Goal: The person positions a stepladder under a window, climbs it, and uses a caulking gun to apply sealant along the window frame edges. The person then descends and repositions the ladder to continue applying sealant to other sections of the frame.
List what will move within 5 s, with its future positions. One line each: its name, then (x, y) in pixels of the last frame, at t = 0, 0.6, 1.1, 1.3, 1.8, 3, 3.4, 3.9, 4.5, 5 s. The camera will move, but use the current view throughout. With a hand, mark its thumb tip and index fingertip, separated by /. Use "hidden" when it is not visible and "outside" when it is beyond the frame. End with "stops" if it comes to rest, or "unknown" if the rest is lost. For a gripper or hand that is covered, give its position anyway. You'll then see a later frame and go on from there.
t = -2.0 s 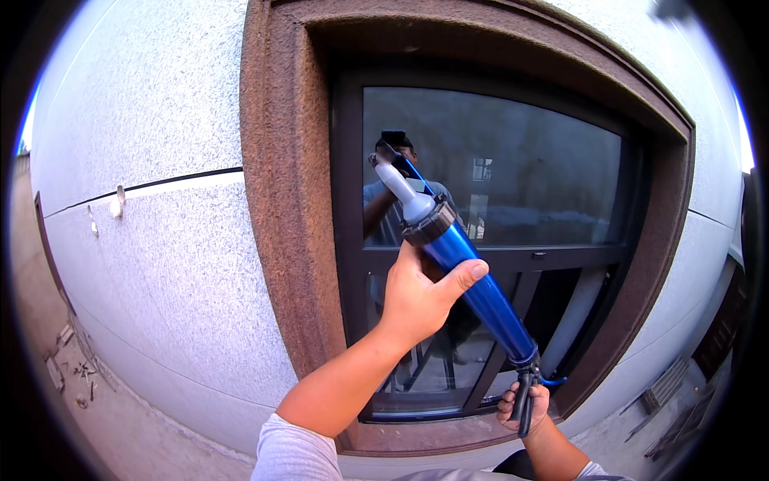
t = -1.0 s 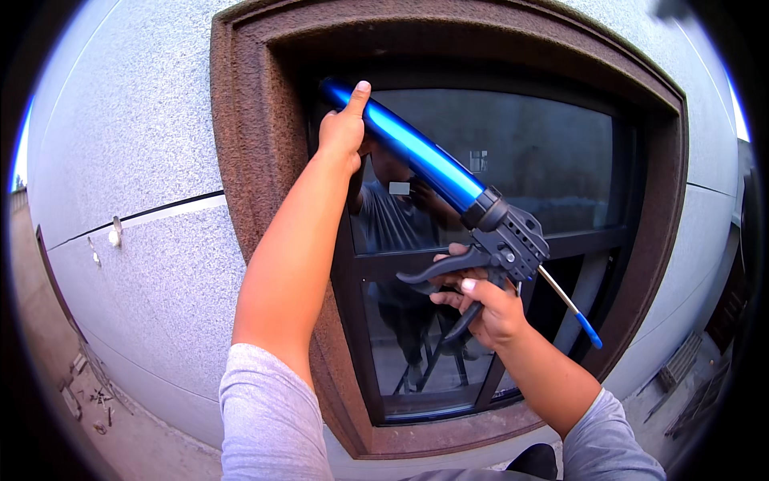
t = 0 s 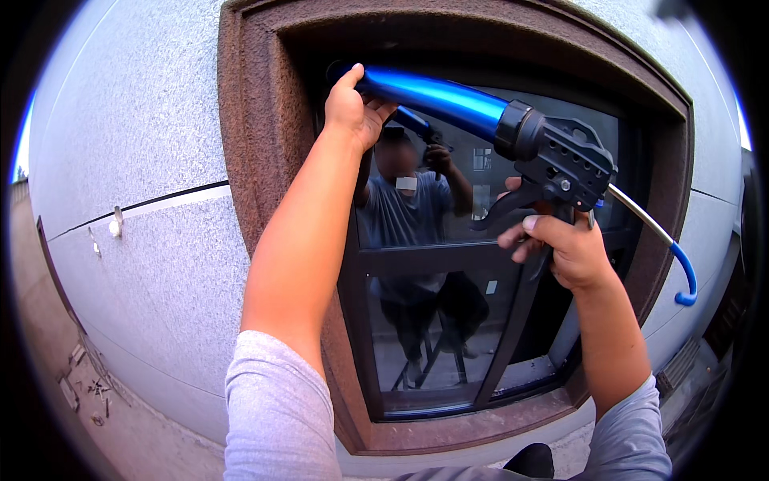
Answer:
blue caulking gun: (481, 114) (409, 217) (420, 210) (436, 187) (485, 111) (526, 287) (514, 207) (492, 195) (506, 177) (518, 164)
left hand: (358, 60)/(377, 69) (332, 116)/(366, 118) (339, 116)/(371, 123) (351, 104)/(371, 114) (359, 91)/(381, 94) (517, 257)/(496, 243) (403, 116)/(421, 125) (388, 108)/(406, 119) (406, 103)/(411, 117) (406, 95)/(406, 105)
right hand: (529, 222)/(515, 186) (506, 282)/(481, 230) (506, 287)/(487, 229) (523, 263)/(504, 206) (577, 182)/(575, 169) (570, 382)/(555, 363) (546, 332)/(533, 296) (522, 292)/(505, 272) (551, 263)/(525, 252) (568, 240)/(539, 237)

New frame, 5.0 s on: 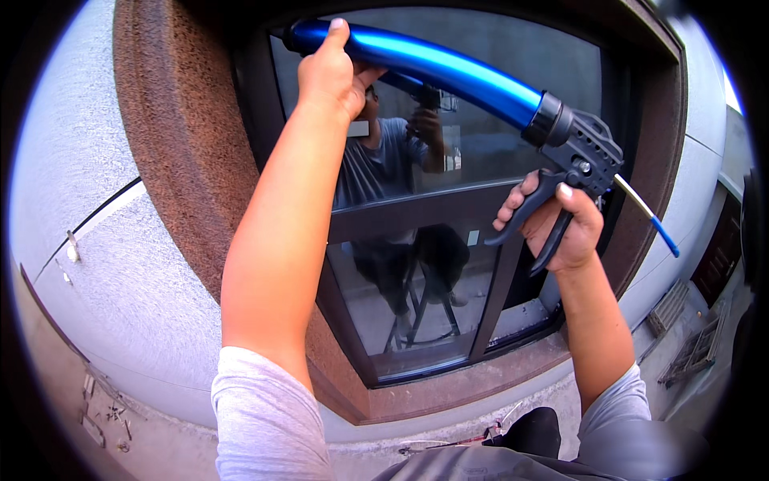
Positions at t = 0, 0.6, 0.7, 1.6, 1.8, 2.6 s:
blue caulking gun: (493, 90) (485, 117) (485, 126) (467, 236) (469, 250) (481, 204)
left hand: (336, 23)/(342, 38) (341, 58)/(355, 59) (344, 72)/(357, 73) (365, 208)/(388, 196) (370, 226)/(387, 212) (353, 213)/(378, 194)
right hand: (568, 187)/(528, 183) (573, 219)/(543, 224) (574, 227)/(546, 235) (566, 310)/(554, 311) (566, 318)/(553, 318) (664, 241)/(617, 255)

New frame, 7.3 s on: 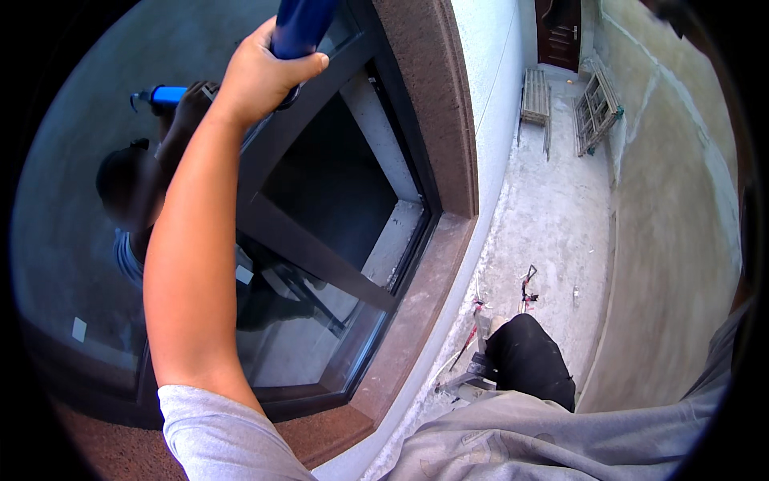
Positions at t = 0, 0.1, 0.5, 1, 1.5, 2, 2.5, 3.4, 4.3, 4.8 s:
blue caulking gun: (305, 17) (331, 11) (434, 99) (446, 67) (474, 63) outside outside outside (445, 56) (463, 83)
left hand: (328, 60)/(308, 40) (337, 70)/(316, 48) (385, 94)/(327, 69) (398, 57)/(423, 57) (429, 35)/(447, 40) outside outside outside (401, 32)/(426, 29) (425, 59)/(436, 58)

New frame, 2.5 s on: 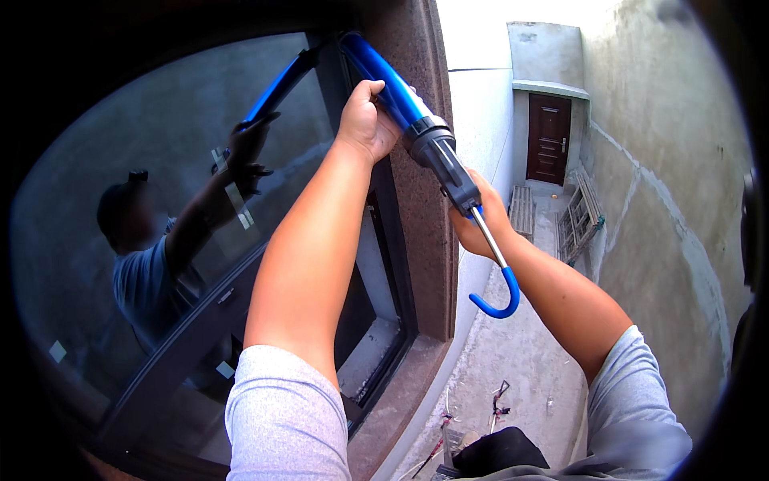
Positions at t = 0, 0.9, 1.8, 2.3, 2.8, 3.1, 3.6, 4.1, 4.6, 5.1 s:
blue caulking gun: (408, 113) (399, 67) (442, 201) (453, 226) (467, 207) (478, 136) (493, 118) (469, 133) (426, 187) (338, 421)
left hand: (378, 80)/(403, 82) (364, 46)/(387, 47) (406, 170)/(428, 169) (423, 198)/(433, 197) (438, 178)/(447, 184) (413, 134)/(437, 135) (413, 130)/(422, 134) (374, 153)/(389, 155) (310, 204)/(335, 197) (285, 458)/(257, 430)
right hand: (458, 204)/(452, 183) (452, 158)/(457, 155) (483, 282)/(485, 273) (487, 301)/(486, 293) (507, 294)/(495, 268) (541, 184)/(515, 191) (563, 128)/(545, 163) (587, 140)/(578, 203) (652, 218)/(617, 320) (500, 369)/(501, 378)

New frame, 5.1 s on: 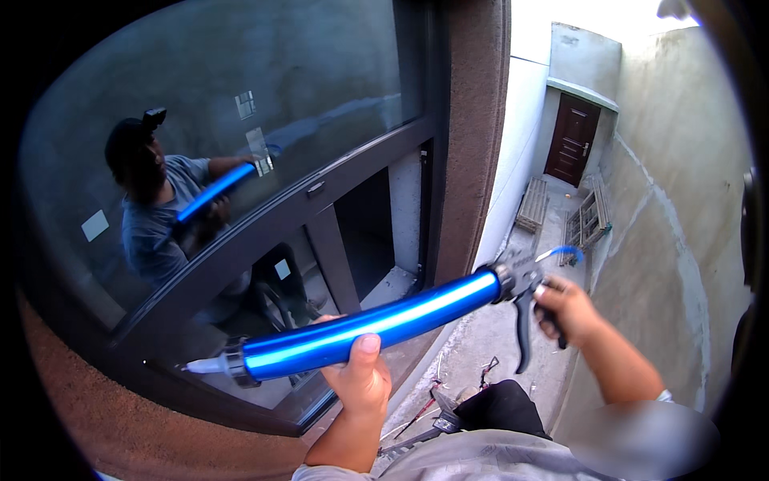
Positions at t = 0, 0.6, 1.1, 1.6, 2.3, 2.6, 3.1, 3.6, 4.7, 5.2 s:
blue caulking gun: (408, 316) (388, 368) (354, 367) (179, 252) (69, 254) (74, 311) (63, 321) (73, 367) (153, 410) (214, 324)
left hand: (370, 343)/(332, 320) (392, 383)/(362, 364) (341, 392)/(308, 358) unknown
right hand: (536, 289)/(535, 299) (483, 355)/(480, 361) (488, 363)/(463, 368) (385, 391)/(326, 328) (169, 385)/(181, 383) (207, 406)/(152, 339) (258, 339)/(141, 300) (256, 379)/(144, 356) (334, 382)/(250, 387) (384, 338)/(345, 324)

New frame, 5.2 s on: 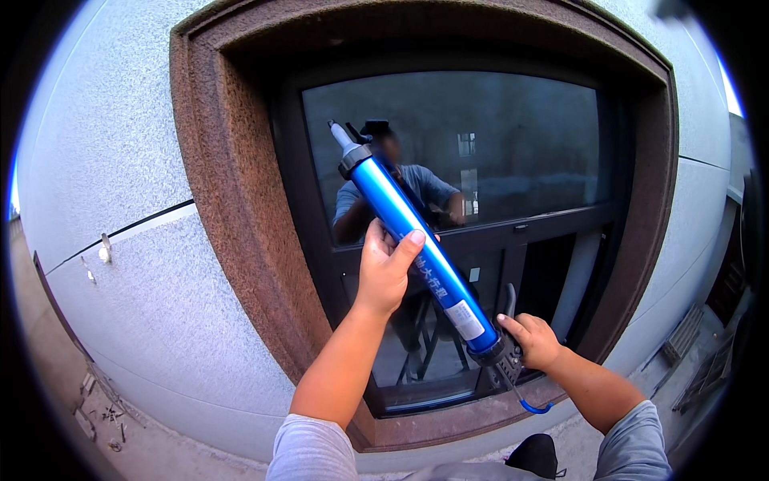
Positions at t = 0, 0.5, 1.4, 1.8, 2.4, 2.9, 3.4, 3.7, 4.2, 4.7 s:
blue caulking gun: (433, 267) (417, 250) (389, 238) (380, 238) (370, 244) (394, 241) (482, 231) (529, 224) (592, 216) (623, 214)
left hand: (420, 231)/(403, 208) (401, 192)/(384, 183) (346, 141)/(364, 152) (337, 144)/(357, 156) (328, 147)/(350, 157) (356, 148)/(371, 143) (452, 138)/(458, 140) (504, 132)/(510, 145) (577, 133)/(573, 139) (611, 136)/(603, 139)
right hand: (512, 351)/(499, 316) (495, 336)/(489, 306) (493, 308)/(472, 262) (483, 307)/(466, 265) (472, 306)/(459, 270) (493, 304)/(488, 280) (556, 298)/(559, 279) (589, 294)/(592, 275) (635, 276)/(640, 269) (657, 271)/(661, 264)

